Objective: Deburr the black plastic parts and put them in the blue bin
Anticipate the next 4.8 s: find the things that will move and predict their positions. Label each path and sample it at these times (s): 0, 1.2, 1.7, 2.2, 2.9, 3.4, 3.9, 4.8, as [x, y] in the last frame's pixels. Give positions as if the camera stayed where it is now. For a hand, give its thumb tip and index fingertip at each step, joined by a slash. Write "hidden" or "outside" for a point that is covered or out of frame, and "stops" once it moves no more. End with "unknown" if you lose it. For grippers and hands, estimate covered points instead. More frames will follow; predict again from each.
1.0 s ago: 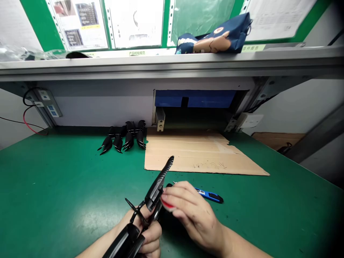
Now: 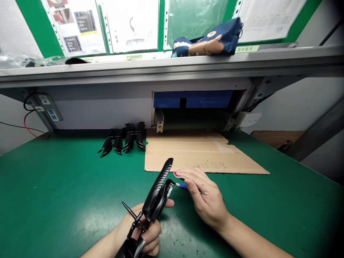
red abrasive pad: [177, 174] [172, 200] stops
black plastic sprue: [137, 221] [137, 224] [134, 220] [136, 223] [135, 224] [130, 220] stops
left hand: [153, 201]/[172, 201] [155, 206]/[169, 207] [153, 198]/[143, 235] [154, 204]/[158, 224] [154, 205]/[161, 216] [146, 197]/[169, 194] [147, 196]/[170, 194] [148, 199]/[168, 194]
right hand: [185, 181]/[175, 176] [183, 204]/[175, 204] [177, 219]/[164, 200] [176, 215]/[166, 200] [176, 212]/[165, 201] [184, 230]/[166, 231] [178, 242]/outside [181, 251]/[180, 257]

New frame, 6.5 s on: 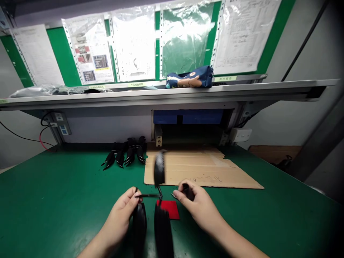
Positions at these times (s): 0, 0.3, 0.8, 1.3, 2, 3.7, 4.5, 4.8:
blue utility knife: [194, 205] [194, 205] [194, 205] [194, 205] [194, 205] [194, 205] [186, 191] [180, 196]
black plastic sprue: [150, 196] [156, 202] [152, 196] [160, 241] [151, 204] hidden hidden hidden
pair of curved black plastic parts: hidden hidden hidden hidden hidden [161, 222] [152, 228] [150, 230]
left hand: [141, 195]/[139, 206] [156, 211]/[150, 219] [142, 195]/[141, 207] [152, 218]/[147, 232] [156, 216]/[157, 215] [158, 231]/[173, 222] [153, 207]/[163, 212] [157, 214]/[158, 232]
right hand: [175, 194]/[177, 198] [167, 215]/[164, 196] [180, 245]/[178, 231] [175, 229]/[174, 236] [163, 222]/[161, 205] [161, 228]/[153, 197] [183, 192]/[182, 190] [178, 195]/[176, 200]

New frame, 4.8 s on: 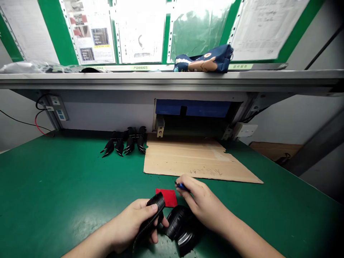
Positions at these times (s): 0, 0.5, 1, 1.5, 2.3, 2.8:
blue utility knife: [183, 187] [195, 189] [197, 192] [196, 192] [194, 193] [197, 196]
pair of curved black plastic parts: [150, 219] [155, 222] [157, 222] [163, 224] [151, 212] [153, 213]
left hand: [158, 204]/[159, 221] [164, 211]/[167, 229] [160, 212]/[163, 227] [163, 216]/[161, 232] [152, 197]/[158, 198] [156, 200]/[162, 207]
right hand: [180, 186]/[178, 191] [162, 212]/[168, 200] [165, 209]/[173, 208] [176, 212]/[183, 224] [158, 212]/[167, 201] [161, 211]/[170, 209]

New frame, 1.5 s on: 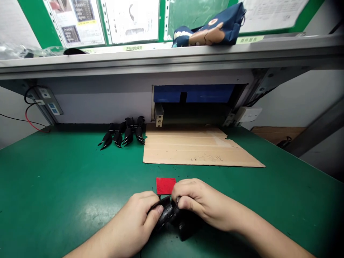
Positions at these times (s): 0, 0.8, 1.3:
pair of curved black plastic parts: [164, 213] [151, 202] [153, 202]
left hand: [164, 205]/[162, 220] [151, 186]/[158, 187] [155, 190]/[162, 196]
right hand: [177, 201]/[185, 211] [159, 201]/[167, 189] [162, 199]/[171, 197]

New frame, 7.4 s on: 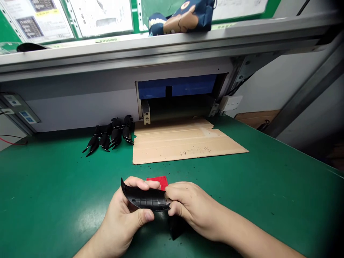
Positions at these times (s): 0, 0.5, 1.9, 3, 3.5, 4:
blue utility knife: [194, 187] [192, 191] [203, 183] hidden [178, 205] [172, 209]
curved black plastic part: [144, 198] [135, 194] [139, 188] [137, 184] [140, 208] [139, 197]
curved black plastic part: [176, 226] [179, 213] [147, 198] [148, 197] [150, 187] [142, 188]
left hand: [152, 208]/[145, 188] [145, 185]/[145, 183] [143, 204]/[142, 182] [145, 201]/[139, 184] [146, 184]/[150, 184] [121, 176]/[137, 175]
right hand: [169, 204]/[179, 209] [189, 213]/[183, 206] [174, 213]/[175, 200] [182, 209]/[184, 214] [167, 199]/[161, 194] [156, 199]/[149, 199]

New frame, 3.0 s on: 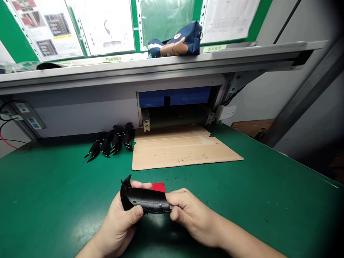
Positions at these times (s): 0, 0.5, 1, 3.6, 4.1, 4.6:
blue utility knife: hidden [172, 207] [167, 211] hidden [174, 229] [187, 206]
curved black plastic part: [135, 186] [138, 211] [137, 200] hidden hidden hidden
curved black plastic part: [146, 200] [147, 191] [140, 192] hidden hidden hidden
left hand: [142, 202]/[138, 187] [144, 188]/[148, 189] [121, 180]/[136, 180] unknown
right hand: [174, 208]/[178, 216] [162, 202]/[157, 197] [152, 201]/[147, 202] unknown

